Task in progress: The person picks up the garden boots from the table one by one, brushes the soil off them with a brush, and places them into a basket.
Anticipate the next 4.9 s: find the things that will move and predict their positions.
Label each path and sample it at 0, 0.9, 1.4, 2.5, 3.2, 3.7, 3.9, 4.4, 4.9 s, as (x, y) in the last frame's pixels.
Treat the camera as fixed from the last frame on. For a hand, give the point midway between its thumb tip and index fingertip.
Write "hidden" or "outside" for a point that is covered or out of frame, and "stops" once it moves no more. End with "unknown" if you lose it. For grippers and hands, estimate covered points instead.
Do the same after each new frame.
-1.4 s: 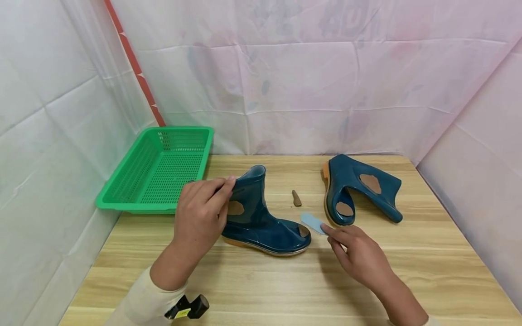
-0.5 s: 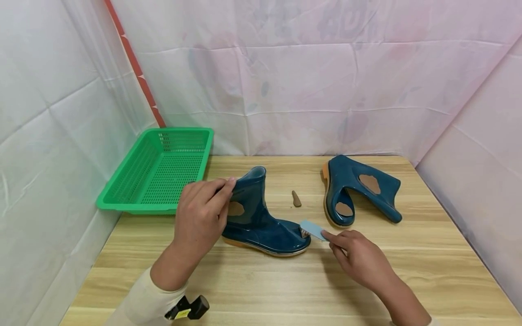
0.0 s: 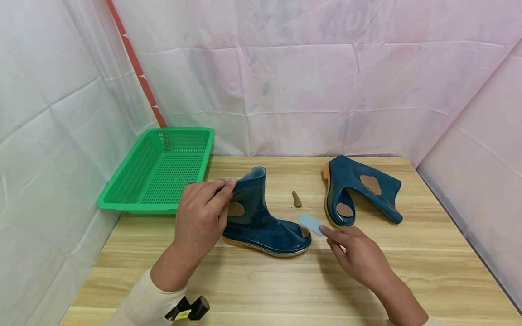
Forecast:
teal rubber garden boot: (254, 221) (254, 221) (254, 221) (255, 220) (246, 218) (239, 233) (241, 234) (255, 238) (260, 244)
light blue scrub brush: (316, 226) (319, 231) (325, 231) (333, 229) stops
left hand: (238, 186) (237, 187) (237, 188) (241, 186) (235, 193) (229, 205) (232, 213) (249, 238) (254, 231)
right hand: (331, 238) (334, 242) (340, 241) (348, 240) stops

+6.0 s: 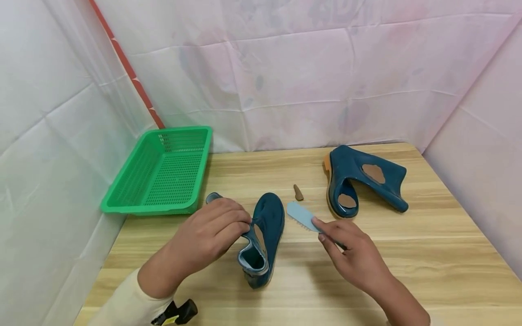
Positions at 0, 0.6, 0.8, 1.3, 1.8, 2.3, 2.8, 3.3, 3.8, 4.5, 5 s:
light blue scrub brush: (308, 219) (282, 226) (276, 229) (277, 231) (282, 225) (275, 232) (279, 232) (274, 228) (275, 233) (279, 234) (275, 230)
right hand: (323, 231) (299, 239) (293, 242) (294, 243) (298, 239) (292, 244) (296, 244) (292, 239) (292, 245) (297, 245) (292, 244)

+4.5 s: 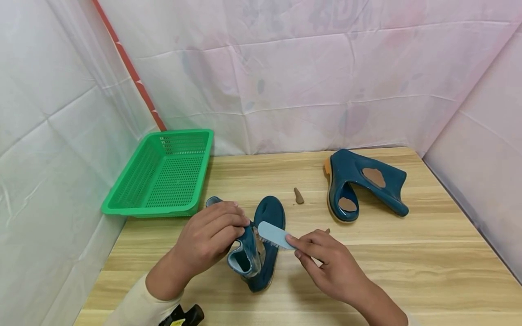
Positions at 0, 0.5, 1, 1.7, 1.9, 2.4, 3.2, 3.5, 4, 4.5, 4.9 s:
light blue scrub brush: (280, 237) (275, 233) (278, 237) (277, 231) (274, 235) (278, 238) (276, 233) (277, 237) (282, 242) (290, 228) (278, 238)

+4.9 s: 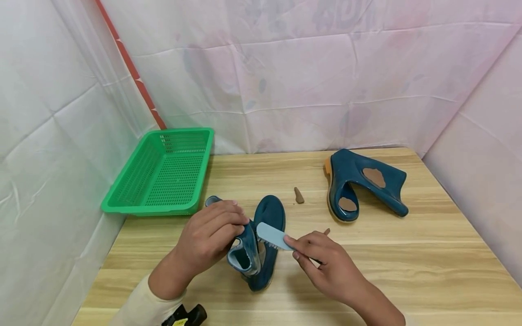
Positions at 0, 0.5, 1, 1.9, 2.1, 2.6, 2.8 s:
teal rubber garden boot: (254, 244) (254, 243) (254, 243) (253, 240) (250, 234) (255, 212) hidden
light blue scrub brush: (279, 238) (283, 241) (295, 234) (308, 229) (310, 230) (311, 230) hidden
left hand: (247, 230) (246, 229) (247, 229) (244, 220) (243, 208) (243, 168) unknown
right hand: (296, 251) (301, 253) (312, 245) (324, 240) stops

